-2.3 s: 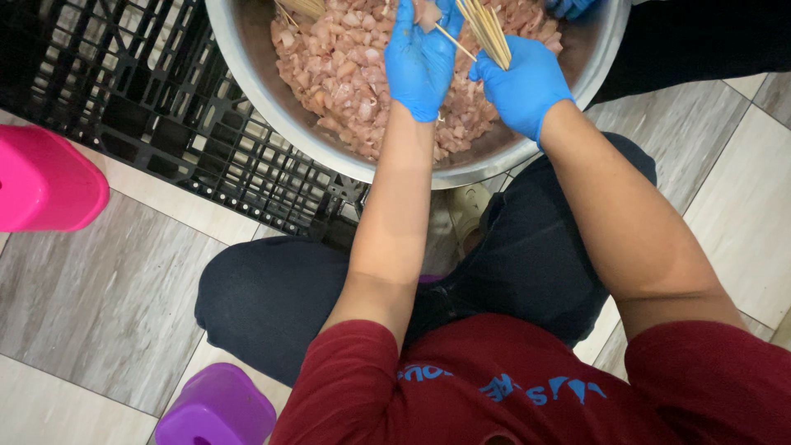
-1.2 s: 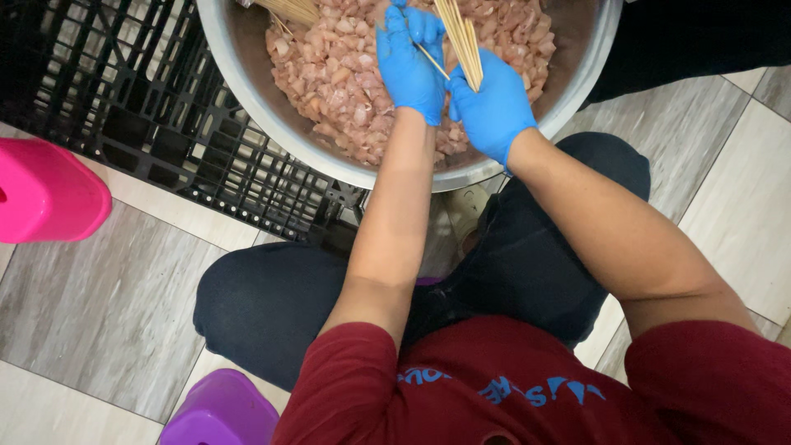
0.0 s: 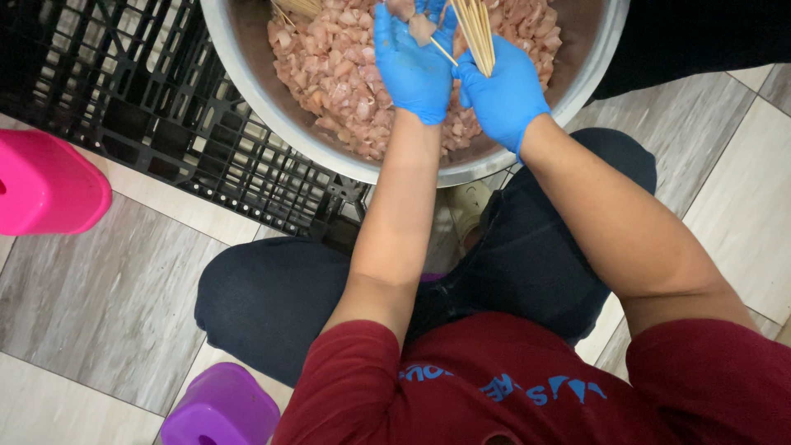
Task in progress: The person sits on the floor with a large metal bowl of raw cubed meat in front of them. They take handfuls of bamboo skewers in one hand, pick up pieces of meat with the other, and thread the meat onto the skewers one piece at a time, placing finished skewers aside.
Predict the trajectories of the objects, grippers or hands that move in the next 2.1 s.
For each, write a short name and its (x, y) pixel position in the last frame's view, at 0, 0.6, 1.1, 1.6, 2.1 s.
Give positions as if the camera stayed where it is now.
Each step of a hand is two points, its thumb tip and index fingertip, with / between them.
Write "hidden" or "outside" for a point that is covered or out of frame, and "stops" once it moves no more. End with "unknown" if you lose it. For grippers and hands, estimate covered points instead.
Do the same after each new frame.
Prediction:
raw meat cube: (421, 28) (425, 21) (432, 19) stops
left hand: (384, 10)/outside outside (405, 3)/outside stops
right hand: (464, 67)/(464, 68) (464, 60)/(465, 58) (468, 57)/(470, 54) (470, 55)/(474, 46) (468, 52)/(472, 41)

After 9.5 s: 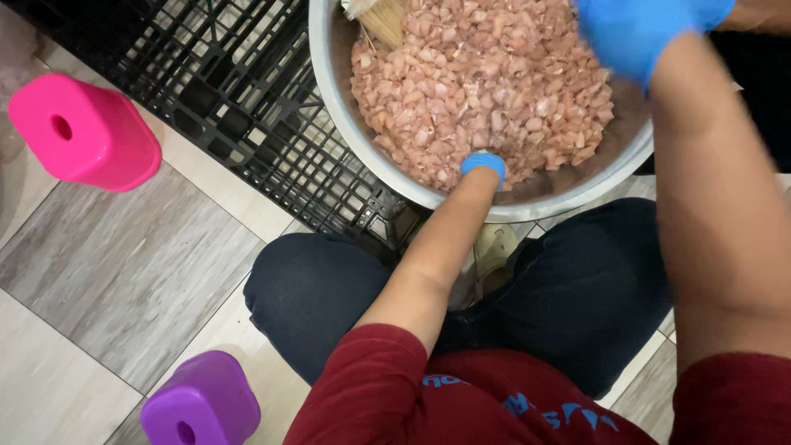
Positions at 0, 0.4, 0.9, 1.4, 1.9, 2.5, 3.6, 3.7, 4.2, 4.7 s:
bundle of bamboo skewers: (551, 76) (556, 65) (552, 69) (546, 76) (565, 61) (551, 68) (562, 62) (555, 58) (539, 63) (513, 76)
raw meat cube: hidden hidden (495, 73) (480, 50) hidden hidden hidden hidden hidden (470, 61)
raw meat cube: hidden hidden (481, 103) (482, 79) hidden hidden hidden hidden (473, 82) (476, 86)
left hand: (501, 175)/(497, 166) (514, 124)/(519, 132) (487, 67)/(496, 43) (470, 42)/(495, 20) (511, 52)/(520, 44) (492, 45)/(498, 39) (498, 51)/(507, 46) (479, 43)/(489, 38) (462, 38)/(478, 33) (456, 43)/(484, 40)

